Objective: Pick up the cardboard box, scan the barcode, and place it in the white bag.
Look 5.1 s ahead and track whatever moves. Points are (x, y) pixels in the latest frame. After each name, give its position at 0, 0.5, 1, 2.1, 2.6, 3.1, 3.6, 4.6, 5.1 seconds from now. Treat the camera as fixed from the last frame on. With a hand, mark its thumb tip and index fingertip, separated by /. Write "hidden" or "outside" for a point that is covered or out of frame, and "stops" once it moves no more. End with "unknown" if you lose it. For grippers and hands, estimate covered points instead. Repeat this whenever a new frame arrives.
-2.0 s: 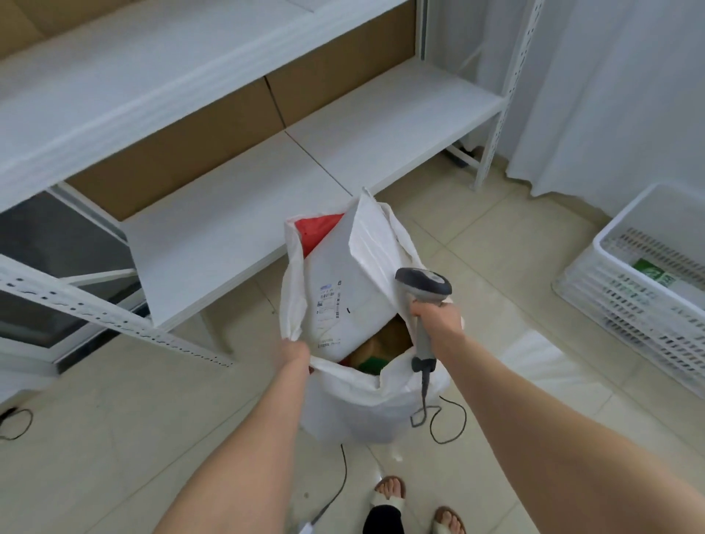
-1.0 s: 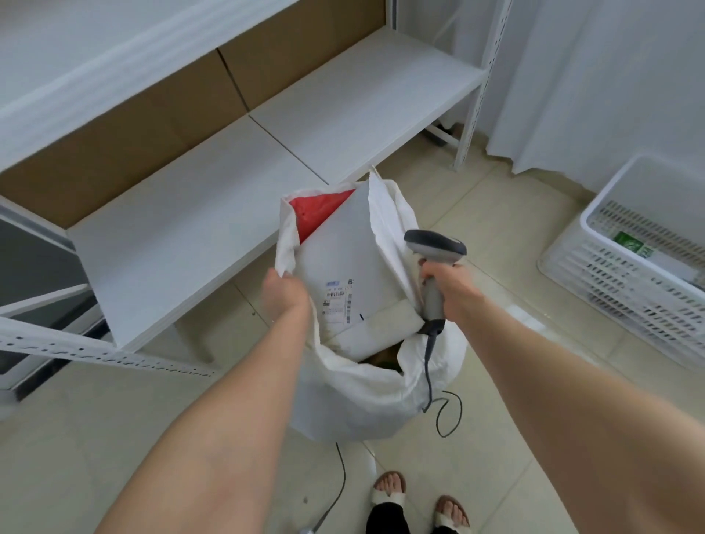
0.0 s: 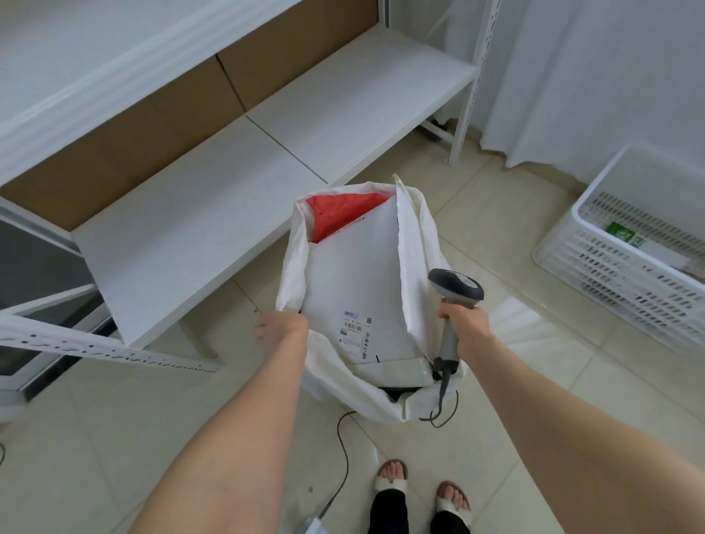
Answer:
gray corded barcode scanner: (453, 306) (468, 298) (570, 235) outside outside outside (662, 270) outside outside
white woven bag: (366, 325) (427, 202) stops
small cardboard box with red mark: hidden hidden hidden hidden (637, 276) (637, 276) (626, 275) outside outside
left hand: (293, 317)/(268, 319) (331, 290)/(309, 274) (429, 193)/(410, 186) outside outside (675, 241)/(663, 243) (631, 262)/(624, 265) outside outside
right hand: (440, 315)/(442, 309) (453, 307)/(455, 300) (537, 242)/(548, 240) outside outside outside (654, 262)/(646, 267) outside outside

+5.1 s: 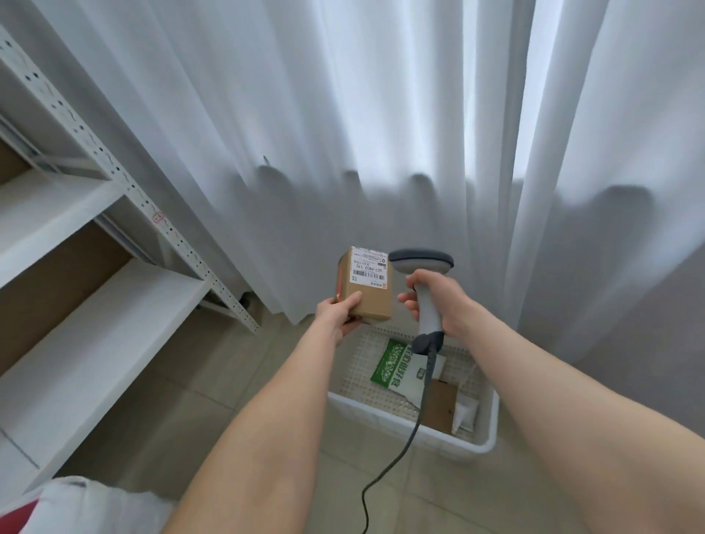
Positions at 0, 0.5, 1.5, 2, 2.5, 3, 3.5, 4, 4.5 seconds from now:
gray corded barcode scanner: (424, 286) (396, 290) (359, 289) (360, 283) (339, 290) (315, 338) (117, 514) outside outside
small cardboard box with red mark: (365, 284) (343, 280) (331, 280) (329, 273) (325, 275) (295, 304) (102, 465) outside outside
left hand: (363, 297)/(352, 301) (342, 293)/(331, 299) (320, 290)/(319, 296) (317, 286)/(317, 292) (311, 288)/(311, 293) (275, 323)/(280, 329) outside/(72, 525) outside outside
right hand: (407, 282)/(405, 287) (375, 288)/(377, 291) (338, 287)/(338, 291) (334, 282)/(340, 284) (319, 289)/(321, 292) (287, 333)/(297, 335) (67, 532)/(110, 496) outside outside

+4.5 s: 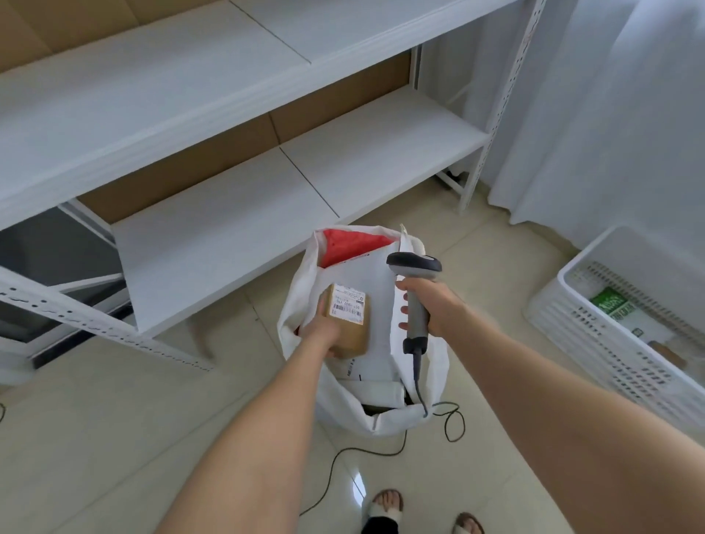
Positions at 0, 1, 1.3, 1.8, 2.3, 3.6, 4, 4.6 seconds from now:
gray corded barcode scanner: (416, 291) outside outside outside outside outside outside outside
small cardboard box with red mark: (344, 319) (322, 314) stops
flat cardboard box: (668, 355) (668, 355) (668, 355) (668, 355) (668, 355) outside outside outside
left hand: (335, 325)/(333, 322) (662, 231)/(649, 222) outside outside outside/(704, 317) outside outside outside
right hand: (396, 289)/(401, 292) outside outside outside outside outside outside outside

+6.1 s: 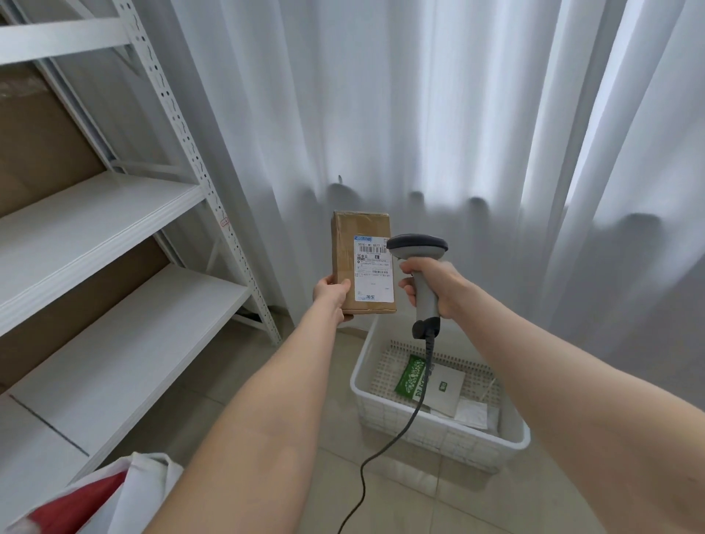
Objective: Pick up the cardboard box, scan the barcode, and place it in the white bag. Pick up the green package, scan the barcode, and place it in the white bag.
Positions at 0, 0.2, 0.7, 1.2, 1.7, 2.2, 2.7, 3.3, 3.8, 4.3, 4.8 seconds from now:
gray corded barcode scanner: (422, 273) (393, 296) (237, 437) outside outside outside (249, 478) (454, 352) (498, 318) (479, 356) (463, 391)
flat cardboard box: (363, 263) (336, 286) (155, 446) outside outside outside outside outside hidden hidden hidden
left hand: (348, 283)/(337, 279) (320, 306)/(308, 301) (116, 485)/(141, 489) outside outside outside (174, 465)/(170, 434) (400, 333)/(387, 317) (444, 305)/(437, 299) (443, 351)/(437, 346) (432, 392)/(426, 386)
right hand: (401, 272)/(402, 273) (369, 296)/(373, 296) (194, 458)/(215, 438) outside outside outside (219, 475)/(227, 482) (433, 343)/(435, 349) (484, 309)/(486, 316) (469, 350)/(469, 354) (454, 384)/(455, 391)

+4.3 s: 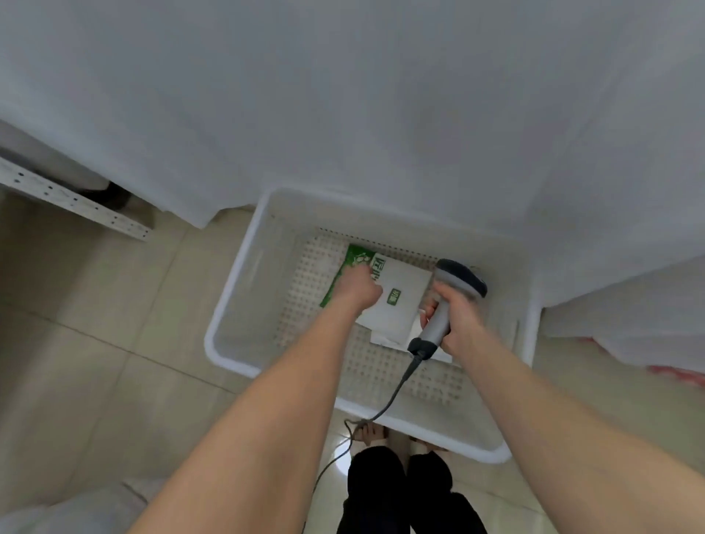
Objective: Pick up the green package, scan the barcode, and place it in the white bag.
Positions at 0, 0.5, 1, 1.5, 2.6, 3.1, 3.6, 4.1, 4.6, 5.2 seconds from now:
gray corded barcode scanner: (447, 301) (422, 312) (410, 299) (437, 238) hidden hidden hidden hidden hidden hidden
green and white package: (380, 292) (380, 292) (361, 293) (298, 242) hidden hidden hidden hidden hidden hidden
left hand: (375, 286)/(368, 269) (373, 313)/(368, 299) (351, 324)/(354, 296) (226, 220)/(236, 227) unknown
right hand: (428, 287)/(428, 296) (408, 304)/(410, 309) (395, 298)/(394, 297) (401, 236)/(405, 229) unknown

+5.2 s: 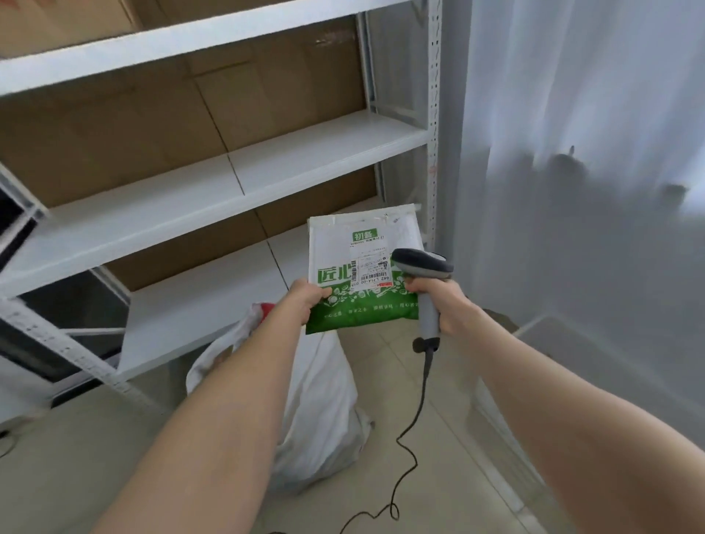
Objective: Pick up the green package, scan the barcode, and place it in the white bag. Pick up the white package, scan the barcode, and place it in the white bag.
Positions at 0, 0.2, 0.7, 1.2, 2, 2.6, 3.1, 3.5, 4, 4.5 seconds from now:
gray corded barcode scanner: (425, 288) (335, 307) (262, 330) (250, 353) (260, 339) (393, 351) (627, 413) outside (696, 459) (634, 474)
green and white package: (365, 269) (299, 291) (266, 327) (249, 359) (250, 355) (256, 341) (256, 341) hidden hidden hidden
left hand: (333, 294)/(327, 292) (253, 319)/(248, 322) (210, 353)/(214, 357) (222, 355)/(238, 343) (233, 344)/(238, 344) (354, 315)/(363, 308) (545, 348)/(550, 341) (638, 350)/(634, 345) (633, 423)/(630, 419) (589, 455)/(588, 448)
right hand: (405, 293)/(405, 286) (318, 314)/(322, 310) (250, 331)/(259, 331) (234, 357)/(246, 354) (250, 341)/(255, 339) (379, 346)/(379, 347) (599, 398)/(600, 397) (692, 391)/(695, 389) (677, 446)/(680, 447) (623, 462)/(622, 468)

